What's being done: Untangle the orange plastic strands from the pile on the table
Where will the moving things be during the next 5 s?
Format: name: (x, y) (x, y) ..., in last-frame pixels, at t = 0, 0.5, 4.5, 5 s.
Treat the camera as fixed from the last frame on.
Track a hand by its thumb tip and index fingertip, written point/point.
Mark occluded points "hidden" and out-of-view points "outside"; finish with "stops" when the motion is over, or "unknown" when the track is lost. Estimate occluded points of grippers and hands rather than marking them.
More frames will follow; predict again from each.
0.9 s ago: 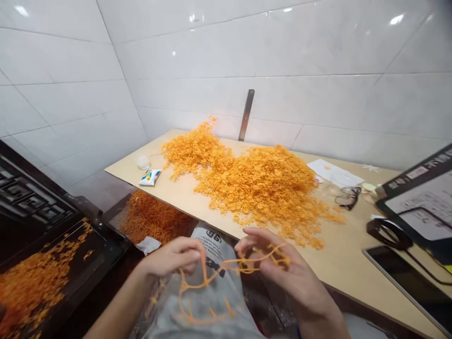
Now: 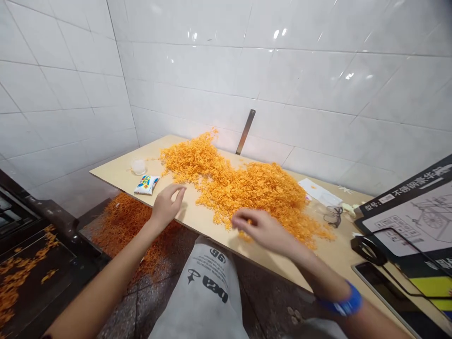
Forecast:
left hand: (184, 191)/(187, 193) (206, 177)/(204, 168) (207, 167)/(206, 158) (209, 167)/(207, 159)
right hand: (231, 217)/(230, 226) (218, 163)/(222, 159) unknown

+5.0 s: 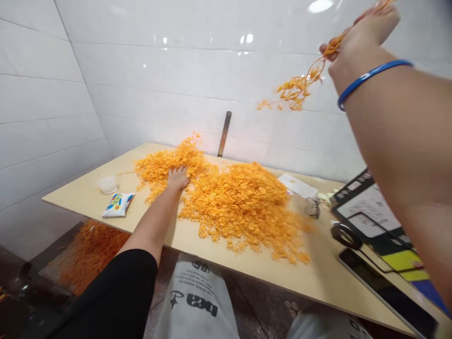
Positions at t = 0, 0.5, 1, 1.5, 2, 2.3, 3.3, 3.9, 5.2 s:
orange plastic sprig with florets: hidden outside outside outside (331, 321) (322, 319) outside outside (332, 298)
left hand: (191, 175)/(187, 166) (198, 161)/(194, 159) (355, 256)/(343, 226) (291, 218)/(292, 232) (335, 245)/(335, 249) (296, 226)/(295, 237) (252, 186)/(238, 173) (260, 190)/(263, 200) (321, 263)/(318, 238)

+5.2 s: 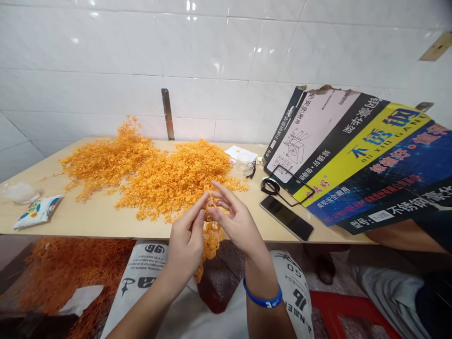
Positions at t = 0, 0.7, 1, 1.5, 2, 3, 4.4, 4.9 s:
orange plastic sprig with florets: (210, 235) (237, 224) (238, 225) (219, 247) (232, 251) (229, 240) (240, 265) (204, 262)
left hand: (206, 212)/(211, 193) (225, 193)/(229, 172) (238, 192)/(241, 182) (196, 178)/(201, 190) (163, 158)/(163, 157) (174, 240)/(212, 230) (228, 256)/(232, 262) unknown
right hand: (209, 206)/(210, 183) (229, 199)/(231, 208) (238, 192)/(236, 204) (210, 207)/(219, 227) (231, 194)/(227, 203) (274, 194)/(267, 213) (246, 206)/(256, 217) (210, 210)/(213, 226)

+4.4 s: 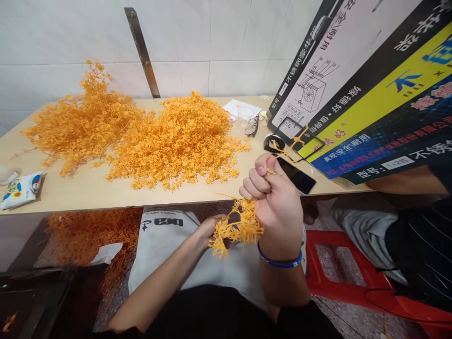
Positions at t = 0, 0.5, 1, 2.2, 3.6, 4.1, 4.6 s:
orange plastic sprig with florets: (242, 221) (206, 226) (224, 212) (224, 204) (224, 224) (240, 221) (270, 215)
right hand: (251, 164)/(264, 175) (209, 172)/(214, 190) (213, 161)/(221, 180) (219, 153)/(228, 169) (200, 194)/(212, 216) (272, 160)/(268, 188) (326, 155)/(317, 186)

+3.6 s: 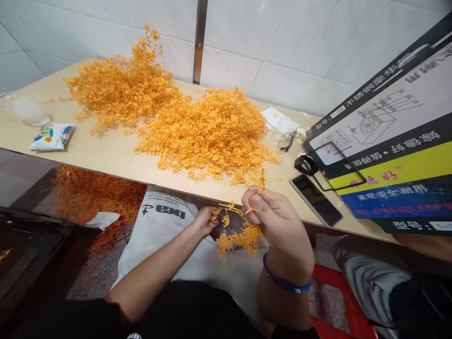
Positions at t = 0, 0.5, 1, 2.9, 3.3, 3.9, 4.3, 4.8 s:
orange plastic sprig with florets: (242, 229) (295, 237) (332, 241) (335, 289) (378, 282) (357, 238) (333, 240) (354, 269)
left hand: (217, 202)/(221, 204) (223, 211)/(225, 215) (205, 156)/(210, 153) (238, 223)/(234, 231) (251, 195)/(246, 209) (249, 194)/(248, 188) (262, 215)/(270, 215) (235, 233)/(284, 252)
right hand: (247, 194)/(252, 220) (362, 183)/(349, 213) (446, 197)/(415, 229) unknown

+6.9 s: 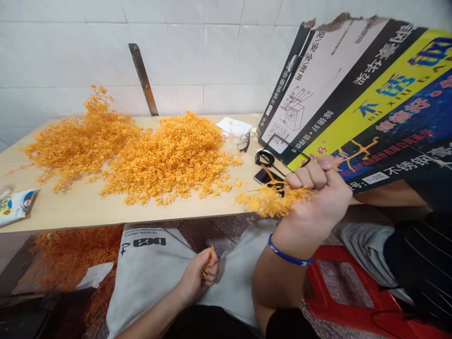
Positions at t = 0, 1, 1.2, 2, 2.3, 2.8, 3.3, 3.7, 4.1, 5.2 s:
orange plastic sprig with florets: (282, 199) (204, 258) (215, 267) (260, 259) (255, 262) (219, 267) (203, 254) (215, 248) (193, 258) (191, 266)
left hand: (209, 249)/(208, 265) (172, 268)/(168, 283) (178, 301)/(171, 321) (208, 159)/(199, 151) (218, 160)/(218, 148) (131, 212)/(139, 204) (89, 247)/(92, 234) (210, 245)/(213, 245) (205, 243)/(209, 244) (191, 198)/(192, 215)
right hand: (319, 160)/(332, 170) (177, 258)/(184, 263) (184, 299)/(197, 296) (236, 213)/(237, 224) (235, 212)/(234, 224) (221, 215)/(212, 217) (223, 206)/(212, 200) (228, 218)/(217, 213) (190, 263)/(191, 248) (193, 252)/(210, 268)

